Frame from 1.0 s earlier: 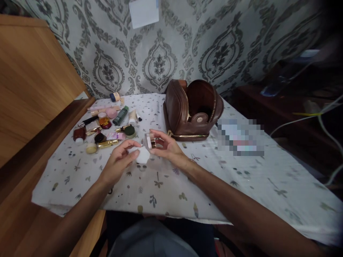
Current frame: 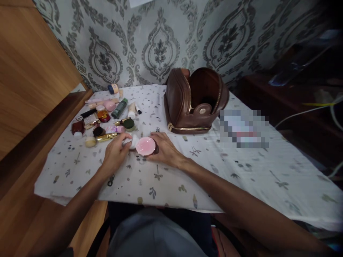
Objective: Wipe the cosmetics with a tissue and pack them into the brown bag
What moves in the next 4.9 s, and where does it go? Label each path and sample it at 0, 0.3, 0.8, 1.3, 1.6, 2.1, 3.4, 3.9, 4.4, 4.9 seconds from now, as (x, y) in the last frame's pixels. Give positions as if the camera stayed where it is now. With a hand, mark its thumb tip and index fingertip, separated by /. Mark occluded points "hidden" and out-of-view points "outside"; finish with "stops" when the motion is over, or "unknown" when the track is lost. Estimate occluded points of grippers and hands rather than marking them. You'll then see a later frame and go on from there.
round pink compact: (146, 146) (147, 146) (148, 147) (151, 140) (151, 134) (145, 147) (149, 150) (148, 139) (149, 141) (151, 144)
white tissue: (132, 142) (135, 141) (139, 136) (145, 145) (141, 144) (132, 143) (142, 145) (132, 132) (134, 131) (142, 136)
left hand: (129, 142)/(131, 139) (134, 140)/(137, 136) (136, 138)/(143, 135) (136, 152)/(151, 155) (131, 150)/(144, 153) (128, 142)/(134, 141) (141, 140)/(140, 139) (132, 130)/(131, 120) (134, 128)/(133, 126) (142, 133)/(146, 127)
right hand: (146, 158)/(146, 141) (144, 158)/(143, 137) (144, 160)/(151, 120) (146, 155)/(148, 126) (152, 144)/(153, 130) (153, 159)/(143, 137) (144, 163)/(142, 141) (153, 139)/(146, 133) (154, 140)/(144, 136) (154, 142)/(143, 137)

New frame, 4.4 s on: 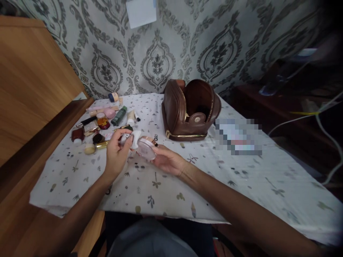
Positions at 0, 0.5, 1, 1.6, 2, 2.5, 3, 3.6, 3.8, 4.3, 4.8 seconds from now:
round pink compact: (146, 148) (148, 151) (151, 149) (149, 142) (150, 146) (151, 138) (155, 131) (169, 123) (168, 111) (160, 109) (182, 74)
white tissue: (132, 138) (140, 143) (146, 148) (135, 148) (137, 150) (137, 147) (145, 140) (156, 127) (155, 125) (147, 126) (151, 128)
left hand: (132, 136)/(131, 134) (140, 140)/(143, 135) (140, 149)/(149, 148) (139, 146)/(140, 144) (142, 146)/(141, 147) (143, 133)/(143, 143) (153, 130)/(150, 130) (166, 118)/(162, 125) (162, 110)/(159, 118) (148, 117)/(154, 116) (155, 114)/(157, 120)
right hand: (151, 148)/(142, 143) (152, 150)/(141, 144) (153, 144)/(145, 146) (145, 155)/(150, 135) (141, 162)/(148, 137) (152, 150)/(152, 129) (155, 140)/(158, 119) (171, 136)/(162, 108) (168, 128)/(163, 103) (166, 114)/(160, 107) (182, 73)/(190, 77)

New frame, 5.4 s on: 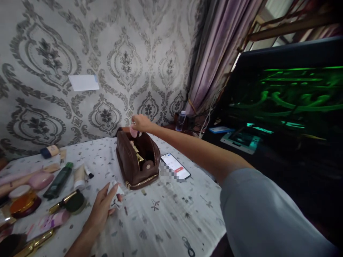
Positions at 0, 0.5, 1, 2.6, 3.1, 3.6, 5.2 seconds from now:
round pink compact: (133, 130) hidden hidden hidden (132, 144) (132, 144) hidden

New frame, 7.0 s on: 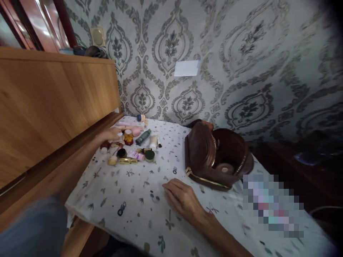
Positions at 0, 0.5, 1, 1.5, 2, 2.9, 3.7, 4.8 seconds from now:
white tissue: (120, 134) (121, 140) (142, 159) (147, 171) (157, 174) (146, 176) (142, 166) (145, 181)
square glittery gold compact: (115, 142) (112, 144) (147, 159) (159, 180) (159, 180) (159, 179) (155, 181) (155, 181)
left hand: (120, 140)/(122, 136) (119, 146)/(121, 140) (142, 169)/(148, 154) (153, 161)/(151, 160) (157, 170)/(157, 173) (149, 169)/(142, 173) (144, 168)/(147, 162) (146, 181)/(149, 183)
right hand: (166, 188)/(162, 191) (168, 186)/(165, 191) (165, 192)/(163, 178) (164, 193)/(165, 174) (160, 195)/(165, 172) (157, 196)/(162, 167) (157, 195)/(160, 174) (156, 196)/(159, 173)

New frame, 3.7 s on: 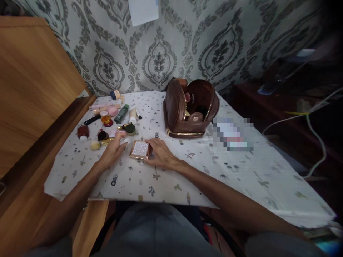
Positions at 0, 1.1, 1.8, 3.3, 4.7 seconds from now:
white tissue: (124, 141) (129, 152) (133, 140) (141, 159) (134, 156)
left hand: (126, 143)/(128, 136) (129, 153)/(133, 153) (133, 139)/(136, 142) (136, 159)/(144, 162) (132, 155)/(139, 157)
right hand: (144, 160)/(143, 142) (143, 161)/(142, 142) (144, 160)/(147, 131) (144, 161)/(149, 129) (144, 161)/(146, 133)

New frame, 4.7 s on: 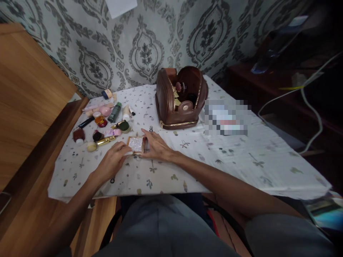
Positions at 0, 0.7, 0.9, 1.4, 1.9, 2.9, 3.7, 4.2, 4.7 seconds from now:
white tissue: (129, 153) (133, 146) (133, 151) (139, 143) (145, 139) hidden (121, 139) (121, 140) (134, 142)
square glittery gold compact: (136, 145) (138, 145) (137, 144) (139, 147) (144, 146) (134, 144) (136, 142) (137, 141) (144, 140)
left hand: (127, 152)/(134, 153) (131, 146)/(137, 147) (130, 152)/(138, 151) (137, 142)/(142, 144) (141, 139)/(148, 140) unknown
right hand: (140, 156)/(139, 128) (140, 156)/(139, 128) (139, 155)/(140, 128) (139, 155)/(140, 126) (140, 155)/(141, 124) (143, 152)/(134, 130) (145, 147)/(134, 133) (143, 145)/(144, 144) (142, 145)/(137, 136)

